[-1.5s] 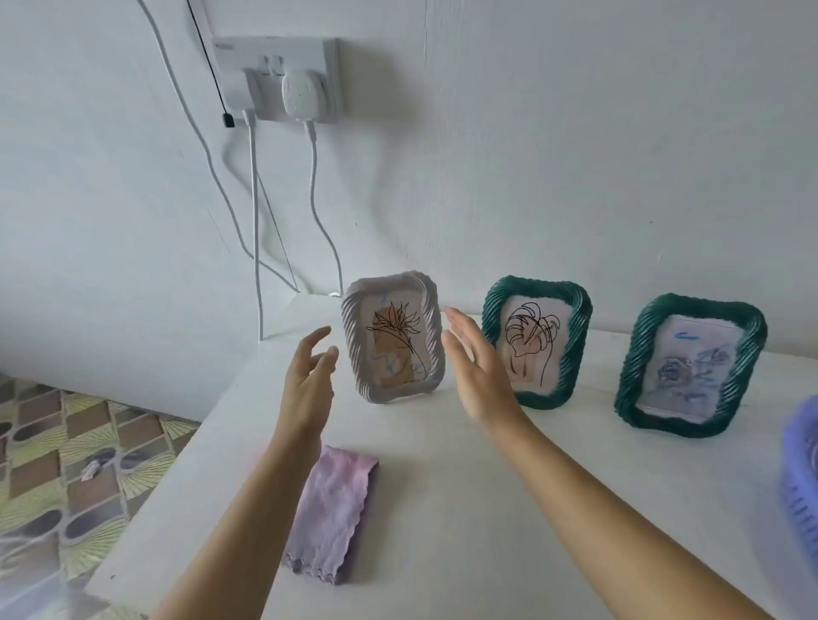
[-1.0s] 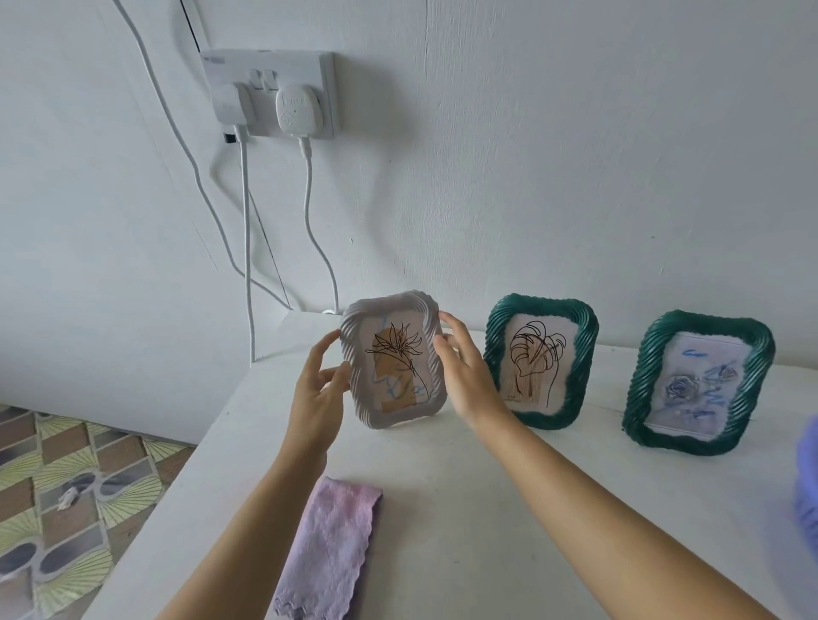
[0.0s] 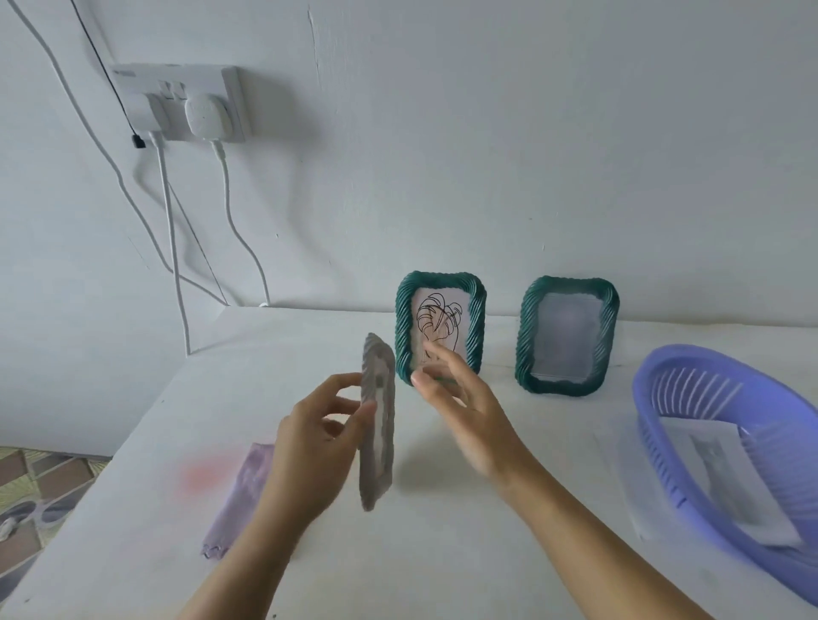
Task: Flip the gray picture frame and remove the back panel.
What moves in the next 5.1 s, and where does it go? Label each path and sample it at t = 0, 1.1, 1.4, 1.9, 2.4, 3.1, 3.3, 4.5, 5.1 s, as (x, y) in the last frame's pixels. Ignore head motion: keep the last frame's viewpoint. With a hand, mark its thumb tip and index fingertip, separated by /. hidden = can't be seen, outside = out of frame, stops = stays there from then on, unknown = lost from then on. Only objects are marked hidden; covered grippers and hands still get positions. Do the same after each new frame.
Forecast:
gray picture frame: (377, 421) (455, 482) (455, 481) (451, 482) (452, 482) (451, 483) (450, 483) (451, 478) (452, 472)
left hand: (369, 403)/(373, 385) (440, 492)/(446, 467) (426, 475)/(434, 465) (420, 432)/(426, 427) (419, 417)/(418, 412) (418, 409)/(417, 408) (418, 406)/(416, 412) (424, 549)/(417, 516) (424, 535)/(416, 522)
right hand: (415, 376)/(419, 340) (503, 467)/(488, 441) (505, 464)/(487, 437) (498, 445)/(488, 417) (488, 429)/(487, 414) (480, 420)/(484, 417) (479, 418)/(485, 419) (479, 552)/(487, 525) (482, 547)/(492, 527)

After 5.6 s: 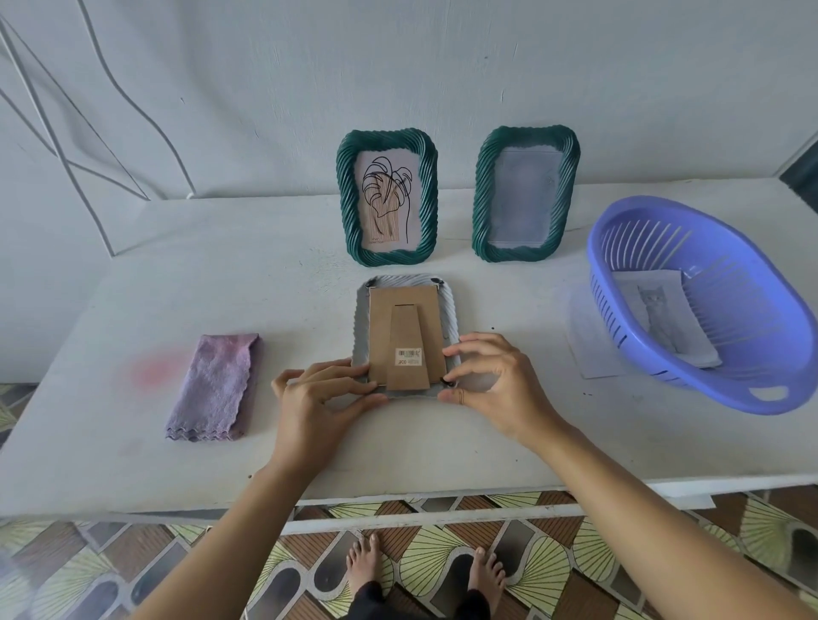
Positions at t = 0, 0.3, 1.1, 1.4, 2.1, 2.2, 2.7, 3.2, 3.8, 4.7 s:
brown cardboard back panel: (406, 336) (406, 336) (406, 336) (406, 336) (401, 337) (401, 337) (404, 334) (400, 318) (312, 317) (306, 346)
left hand: (383, 393)/(376, 387) (387, 394)/(375, 388) (385, 389)/(374, 384) (380, 327)/(374, 322) (357, 331)/(370, 314) (365, 329)/(373, 312) (419, 343)/(396, 315) (431, 334)/(409, 309) (292, 333)/(284, 295) (291, 371)/(288, 359)
right hand: (438, 393)/(444, 379) (439, 392)/(446, 381) (436, 372)/(443, 371) (416, 321)/(424, 322) (379, 336)/(420, 319) (384, 328)/(416, 318) (429, 317)/(412, 316) (425, 300)/(422, 278) (340, 316)/(341, 288) (322, 355)/(332, 334)

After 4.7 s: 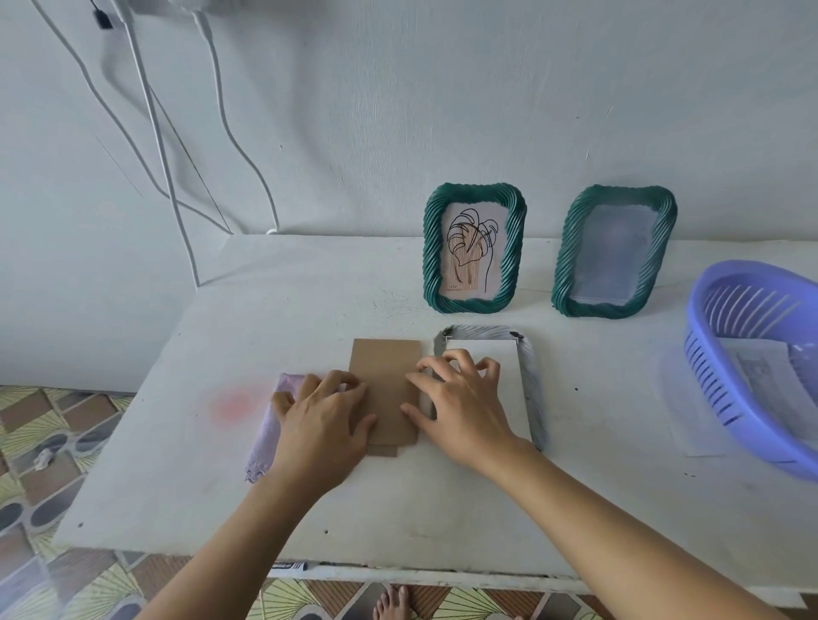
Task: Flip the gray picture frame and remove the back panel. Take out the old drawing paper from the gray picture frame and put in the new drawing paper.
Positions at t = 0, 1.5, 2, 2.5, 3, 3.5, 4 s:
old paper with orange flower drawing: (488, 390) (486, 390) (505, 378) (544, 377) (627, 374) (666, 399) (690, 409)
purple plastic basket: (773, 371) (773, 371) (773, 371) (773, 371) outside outside outside
left hand: (370, 419)/(364, 405) (468, 367)/(463, 335) (470, 357)/(474, 317) (502, 346)/(515, 311) (578, 348)/(587, 324) (618, 374)/(619, 349) (648, 389)/(640, 358)
right hand: (401, 405)/(410, 383) (495, 364)/(502, 336) (520, 336)/(527, 327) (558, 347)/(556, 321) (670, 343)/(676, 314) (712, 342)/(699, 307) (712, 340)/(707, 306)

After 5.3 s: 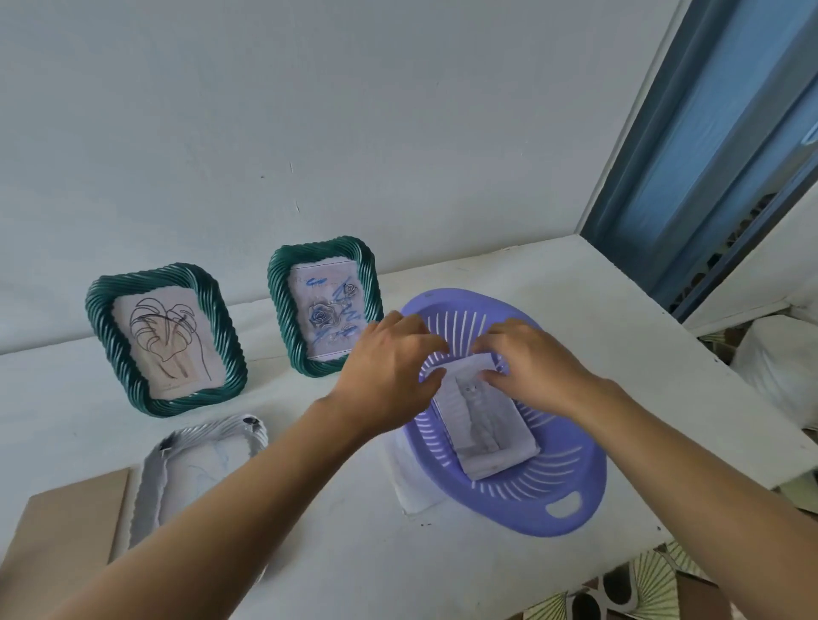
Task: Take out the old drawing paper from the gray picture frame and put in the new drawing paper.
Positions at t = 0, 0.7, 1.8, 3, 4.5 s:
new paper with gray cat drawing: (483, 417) (481, 416) (355, 419) (194, 513) (173, 525)
left hand: (439, 371)/(442, 350) (408, 360)/(396, 328) (337, 407)/(332, 364) (179, 525)/(169, 479) (173, 528)/(174, 478)
right hand: (479, 371)/(472, 347) (474, 386)/(472, 358) (343, 332)/(325, 353) (231, 485)/(226, 448) (207, 523)/(230, 465)

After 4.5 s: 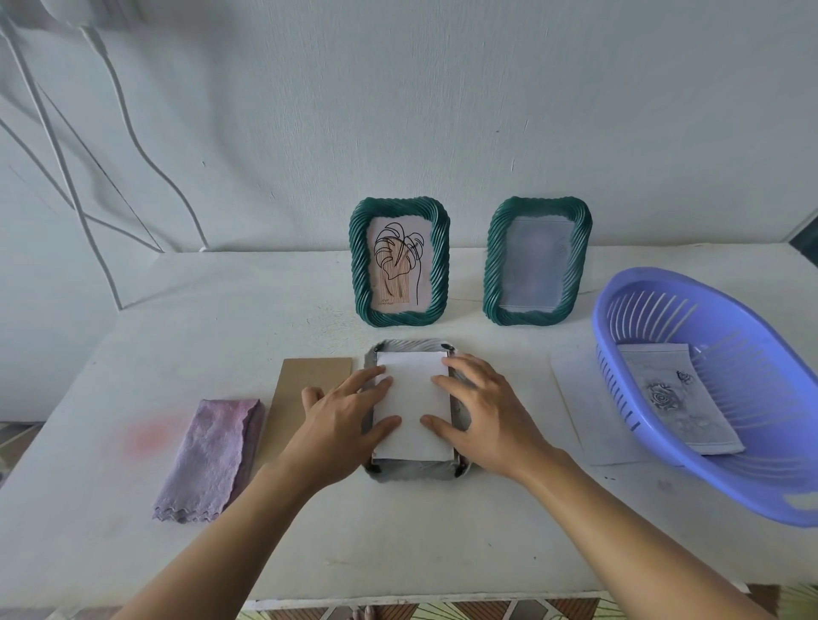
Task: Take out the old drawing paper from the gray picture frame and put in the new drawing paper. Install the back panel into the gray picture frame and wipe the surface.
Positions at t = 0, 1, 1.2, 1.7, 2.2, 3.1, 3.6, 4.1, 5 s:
brown cardboard back panel: (304, 413) (313, 413) (315, 413) (328, 403) (359, 398) (410, 412) stops
left hand: (397, 411)/(390, 375) (293, 404)/(272, 401) (294, 402)/(282, 388) (299, 376)/(309, 362) (349, 400)/(346, 357) (403, 401)/(385, 355) (401, 404)/(391, 386) (400, 405)/(392, 389) (384, 477)/(386, 398)
right hand: (425, 415)/(435, 377) (334, 407)/(346, 390) (320, 420)/(335, 397) (310, 373)/(320, 358) (356, 357)/(355, 348) (451, 405)/(449, 376) (455, 402)/(448, 377) (441, 405)/(449, 376) (448, 415)/(456, 382)

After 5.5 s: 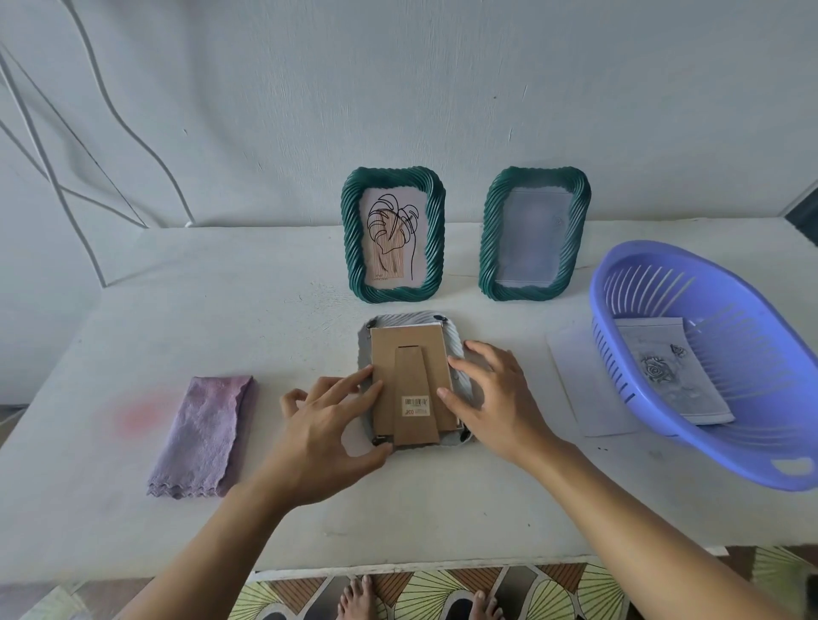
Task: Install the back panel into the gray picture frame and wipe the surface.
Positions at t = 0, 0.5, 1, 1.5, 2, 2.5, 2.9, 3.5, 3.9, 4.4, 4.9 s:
left hand: (391, 445)/(385, 382) (386, 434)/(383, 383) (388, 433)/(384, 405) (394, 435)/(383, 406) (391, 433)/(387, 413) (375, 352)/(373, 347) (388, 339)/(374, 315) (394, 337)/(375, 321) (389, 339)/(379, 329) (387, 345)/(378, 330) (377, 432)/(395, 401)
right hand: (441, 389)/(450, 361) (447, 389)/(453, 373) (461, 396)/(451, 374) (459, 397)/(451, 377) (450, 407)/(452, 372) (444, 361)/(448, 344) (431, 342)/(442, 319) (430, 338)/(436, 315) (431, 337)/(435, 323) (433, 342)/(436, 322) (459, 412)/(447, 390)

